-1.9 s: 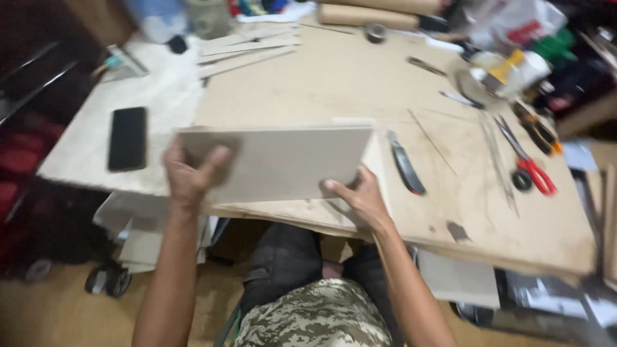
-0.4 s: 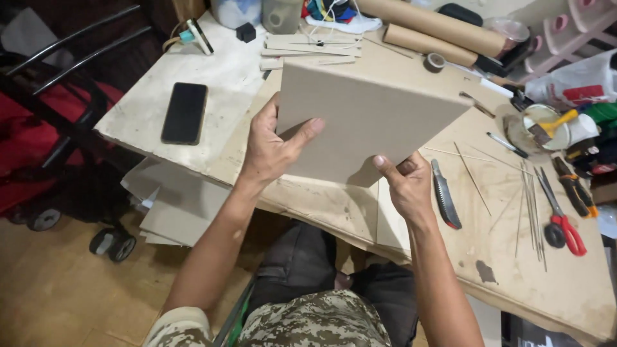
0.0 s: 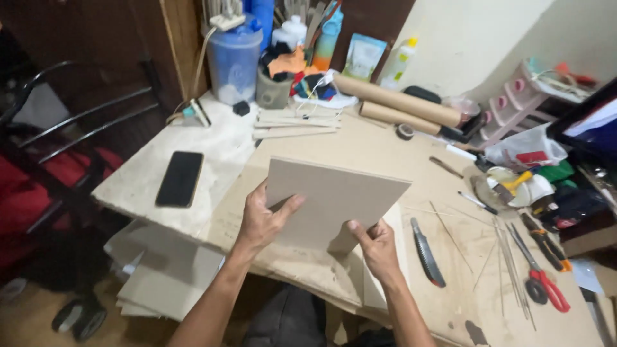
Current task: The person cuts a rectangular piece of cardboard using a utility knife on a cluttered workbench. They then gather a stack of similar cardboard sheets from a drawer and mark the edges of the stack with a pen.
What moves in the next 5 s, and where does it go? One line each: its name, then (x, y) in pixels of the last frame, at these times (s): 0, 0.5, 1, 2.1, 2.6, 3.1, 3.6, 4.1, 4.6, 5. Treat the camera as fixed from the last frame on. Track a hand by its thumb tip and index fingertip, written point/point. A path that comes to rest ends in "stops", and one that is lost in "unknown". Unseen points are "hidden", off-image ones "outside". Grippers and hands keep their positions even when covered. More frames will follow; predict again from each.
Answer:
grey cardboard sheet: (330, 204) (334, 204) (335, 200) (321, 256) (341, 247) (352, 235) (334, 233) (335, 239) (336, 238) (324, 235)
left hand: (304, 203)/(293, 180) (298, 201)/(284, 175) (297, 199)/(293, 180) (303, 227)/(294, 209) (353, 224)/(353, 211) (358, 214)/(360, 199) (343, 216)/(350, 204) (348, 222)/(353, 209) (346, 223)/(351, 208) (342, 221)/(353, 200)
right hand: (358, 229)/(358, 218) (354, 225)/(360, 225) (353, 223)/(372, 237) (345, 306)/(340, 299) (336, 321)/(335, 300) (356, 295)/(346, 272) (331, 301)/(315, 275) (339, 305)/(317, 282) (333, 281)/(340, 267) (330, 272)/(330, 267)

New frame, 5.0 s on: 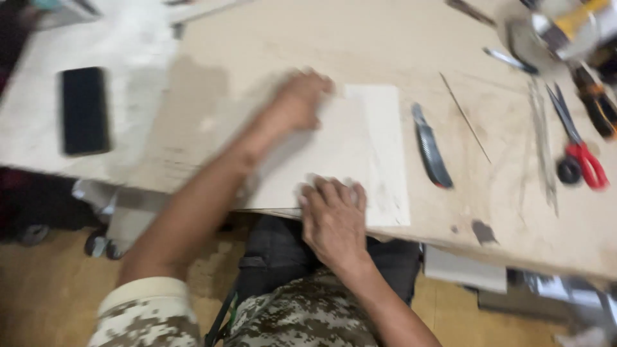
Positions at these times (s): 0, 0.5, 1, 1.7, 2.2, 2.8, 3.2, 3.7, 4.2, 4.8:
grey cardboard sheet: (294, 149) (283, 155) (260, 158) (272, 155) (270, 164) (287, 155) (286, 152) (286, 150) (285, 147) (281, 146)
black utility knife: (430, 147) (430, 147) (430, 147) (430, 147) (430, 147) (430, 147) (423, 141) (425, 168) (373, 131) (368, 130)
left hand: (320, 123)/(331, 91) (292, 208)/(297, 200) (213, 232)/(202, 198) (201, 116)/(213, 107) (197, 219)/(201, 189) (337, 164)/(335, 127) (337, 179)/(336, 117) (339, 182)/(342, 110) stops
right hand: (300, 200)/(303, 191) (302, 208)/(306, 190) (301, 208)/(300, 192) (302, 207)/(298, 193) (303, 207)/(301, 197) (308, 204)/(303, 190) (417, 157)/(431, 137) (422, 181)/(438, 159) (374, 145)/(381, 122) (369, 143)/(373, 119)

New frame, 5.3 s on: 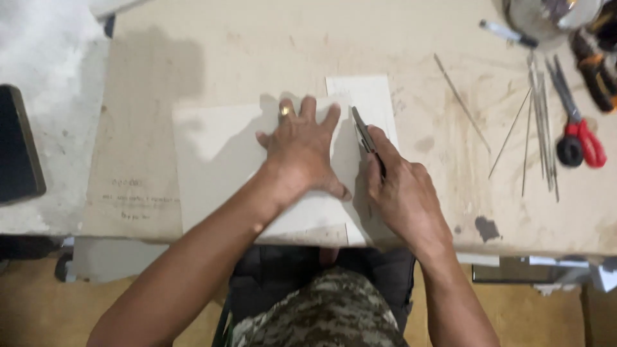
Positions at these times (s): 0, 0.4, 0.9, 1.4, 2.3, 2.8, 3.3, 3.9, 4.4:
black utility knife: (367, 143) (378, 224) (377, 249) (371, 140) (364, 127) (376, 198) (383, 253) (364, 128) (362, 128)
left hand: (337, 200)/(335, 112) (351, 200)/(337, 108) (351, 201)/(336, 107) (341, 203)/(336, 112) (340, 202)/(337, 113) (345, 201)/(336, 114) (351, 205)/(338, 107) (343, 203)/(336, 111) (340, 204)/(337, 111)
right hand: (375, 161)/(372, 131) (381, 258)/(386, 218) (379, 293)/(386, 249) (375, 168)/(377, 134) (364, 147)/(365, 118) (381, 219)/(377, 189) (390, 293)/(395, 246) (370, 151)/(370, 117) (368, 150)/(368, 118)

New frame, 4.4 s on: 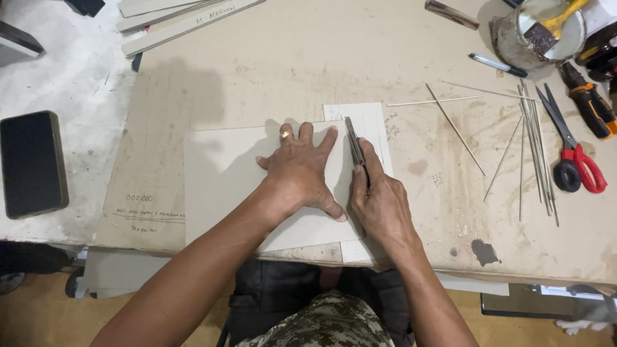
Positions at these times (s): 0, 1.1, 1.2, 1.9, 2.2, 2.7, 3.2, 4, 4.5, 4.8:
black utility knife: (356, 150) (369, 222) (369, 245) (378, 221) (413, 205) (360, 155) (358, 153) (377, 272) (375, 163) (360, 151)
thin cardboard sliver: hidden hidden hidden (365, 176) (431, 171) stops
left hand: (333, 222)/(332, 135) (347, 221)/(337, 127) (348, 222)/(336, 129) (348, 224)/(336, 132) (346, 223)/(337, 128) (334, 221)/(332, 135) (337, 221)/(334, 135) (345, 223)/(335, 130) (337, 223)/(333, 135) (336, 221)/(333, 133)
right hand: (360, 170)/(361, 142) (371, 249)/(374, 212) (371, 284)/(378, 238) (385, 242)/(388, 209) (412, 233)/(423, 196) (363, 178)/(366, 149) (359, 168)/(361, 138) (379, 312)/(386, 263) (378, 191)/(379, 155) (364, 174)/(366, 147)

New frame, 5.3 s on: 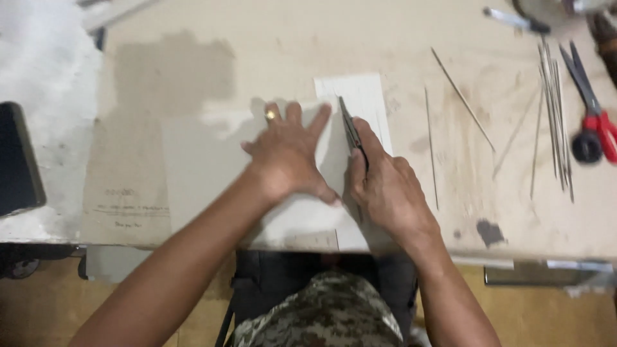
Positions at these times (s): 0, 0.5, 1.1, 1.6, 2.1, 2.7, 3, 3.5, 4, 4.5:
grey cardboard sheet: (255, 173) (259, 176) (260, 179) (254, 180) (256, 178) (250, 180) (250, 183) (251, 191) stops
black utility knife: (352, 135) (372, 256) (387, 179) (496, 147) (479, 123) (512, 63) (591, 153) (595, 144) outside outside
thin cardboard sliver: hidden (352, 161) (403, 136) hidden hidden hidden hidden hidden hidden hidden
bunch of thin cardboard offcuts: (555, 120) (555, 120) (555, 120) (555, 120) (555, 120) (560, 121) (572, 118) (576, 148) stops
right hand: (357, 154)/(354, 121) (376, 300)/(383, 249) (397, 205)/(391, 169) (490, 174)/(501, 141) (487, 139)/(489, 116) (508, 72)/(514, 52) (585, 170)/(597, 148) (592, 157)/(606, 134) outside (601, 164)/(600, 170)

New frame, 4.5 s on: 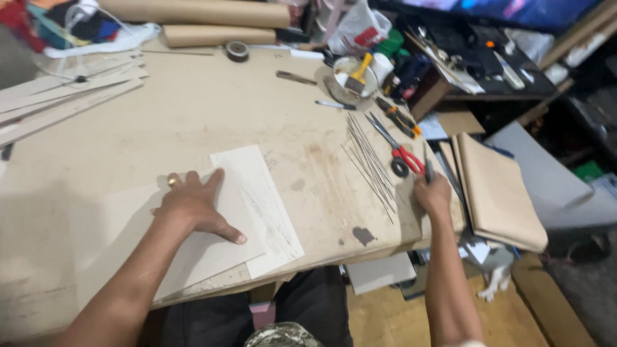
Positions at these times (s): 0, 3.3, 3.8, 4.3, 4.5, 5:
grey cardboard sheet: (169, 241) (119, 345) hidden hidden hidden (290, 161)
grey cardboard sheet: hidden (159, 295) (173, 265) outside outside outside
black utility knife: (428, 166) hidden hidden hidden hidden (373, 171)
left hand: (243, 247)/(218, 174) outside (96, 304)/(95, 297) outside outside outside

